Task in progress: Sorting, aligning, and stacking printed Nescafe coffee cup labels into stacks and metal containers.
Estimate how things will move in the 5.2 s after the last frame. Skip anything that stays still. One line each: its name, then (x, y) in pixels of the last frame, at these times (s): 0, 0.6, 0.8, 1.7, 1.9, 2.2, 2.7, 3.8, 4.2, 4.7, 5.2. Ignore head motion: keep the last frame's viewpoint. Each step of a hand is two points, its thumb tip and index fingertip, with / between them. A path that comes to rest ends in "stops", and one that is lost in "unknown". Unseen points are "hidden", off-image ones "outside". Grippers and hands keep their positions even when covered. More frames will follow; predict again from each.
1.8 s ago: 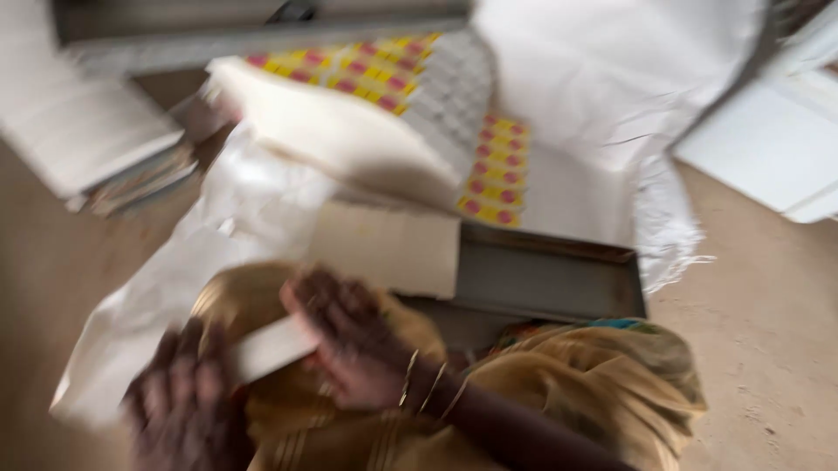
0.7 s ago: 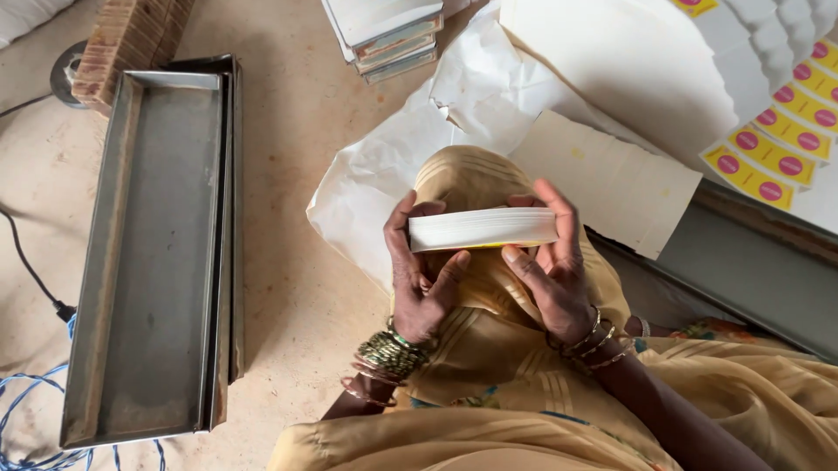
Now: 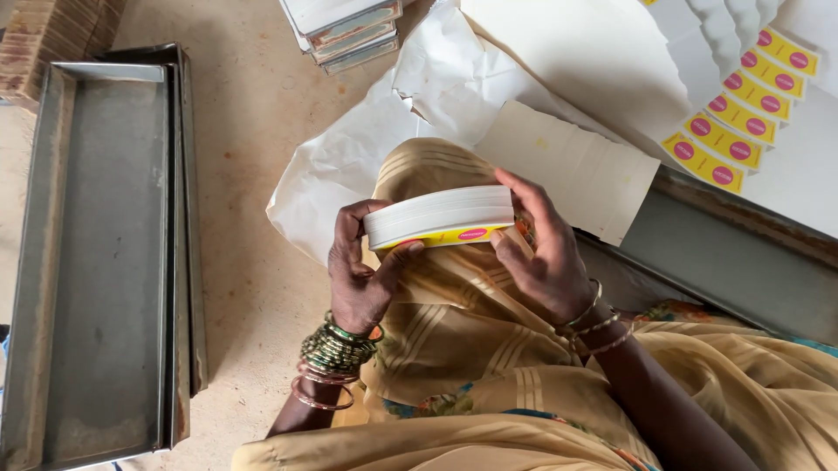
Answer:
thick squared stack of cup labels: (440, 217) (453, 230) (455, 231) (440, 221) (464, 214) (457, 220) (448, 199) (453, 210) (463, 214) (466, 223) (677, 218)
left hand: (417, 245)/(386, 203) (401, 257)/(405, 207) (409, 257)/(413, 209) (413, 248)/(399, 207) (455, 239)/(431, 186) (453, 242)/(427, 164) (421, 225)/(399, 174) (420, 238)/(393, 187) (416, 255)/(404, 207) (416, 257)/(406, 210) (565, 236)/(649, 170)
right hand: (489, 244)/(496, 172) (491, 249)/(481, 188) (472, 250)/(492, 180) (481, 238)/(494, 169) (477, 240)/(486, 193) (476, 251)/(472, 196) (478, 221)/(485, 165) (478, 226)/(507, 154) (487, 227)/(511, 154) (494, 237)/(492, 176) (658, 255)/(688, 213)

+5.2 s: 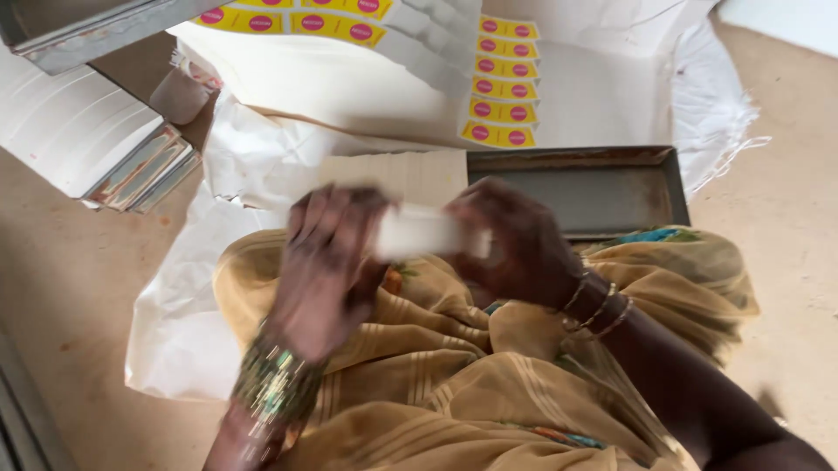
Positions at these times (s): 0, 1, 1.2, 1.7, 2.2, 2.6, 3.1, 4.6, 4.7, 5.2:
thick squared stack of cup labels: (426, 234) (490, 192) stops
left hand: (369, 282)/(388, 202) (388, 194)/(382, 169) (388, 194)/(383, 172) (391, 196)/(389, 179) (394, 194)/(391, 179) (395, 195)/(390, 180) (396, 191)/(394, 179) (496, 23)/outside (495, 23)/outside (489, 34)/(462, 4)
right hand: (451, 259)/(453, 214) (479, 206)/(508, 189) (477, 170)/(509, 127) (473, 166)/(479, 152) (510, 151)/(517, 128) (451, 190)/(467, 144) (574, 135)/(581, 145) (493, 3)/(503, 15) (497, 3)/(507, 19) (499, 29)/(508, 22)

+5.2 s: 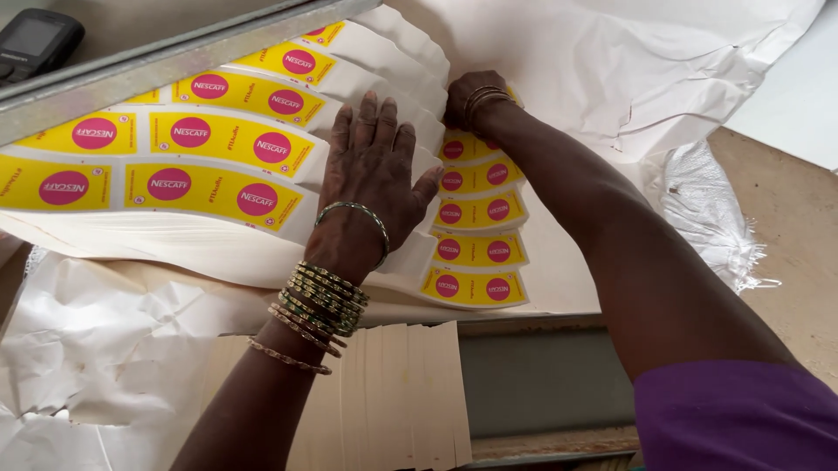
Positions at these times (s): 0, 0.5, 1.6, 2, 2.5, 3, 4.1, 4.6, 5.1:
loose bunch of yellow Nescafe labels: (482, 115) (487, 124) (653, 231) (455, 307) outside outside outside outside outside
left hand: (440, 169)/(404, 121) (433, 167)/(408, 120) (450, 168)/(434, 113) outside/(457, 402) outside outside outside outside outside
right hand: (452, 122)/(462, 113) (472, 80)/(481, 101) (651, 183)/(635, 213) (497, 248)/(499, 227) outside outside outside outside outside

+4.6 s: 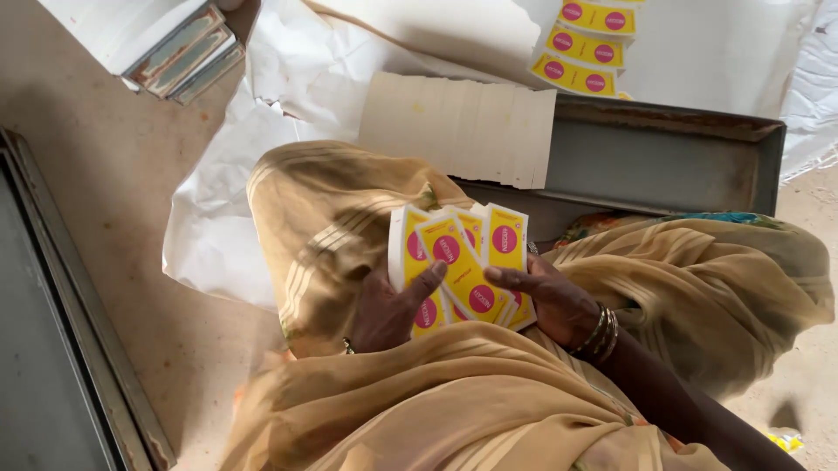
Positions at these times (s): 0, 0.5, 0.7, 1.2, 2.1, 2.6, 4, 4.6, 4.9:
loose bunch of yellow Nescafe labels: (474, 266) (490, 254) (497, 252) (509, 276) (502, 239) (513, 277) (529, 242) (520, 228) (585, 260)
small stack of yellow Nescafe labels: (414, 271) (431, 247) (433, 243) (465, 226) (319, 231) (332, 245) stops
left hand: (442, 268)/(443, 263) (453, 250)/(436, 243) (456, 240)/(437, 241) (500, 265)/(461, 218) (398, 254)/(351, 213) (486, 281)/(484, 266) (531, 250)/(515, 228) (517, 243)/(500, 232) (583, 300)/(545, 220)
right hand: (492, 273)/(473, 255) (485, 272)/(479, 249) (484, 265)/(480, 245) (498, 276)/(517, 229) (517, 227)/(498, 212) (539, 265)/(509, 265) (542, 227)/(549, 212) (526, 252)/(534, 222) (565, 224)/(576, 199)

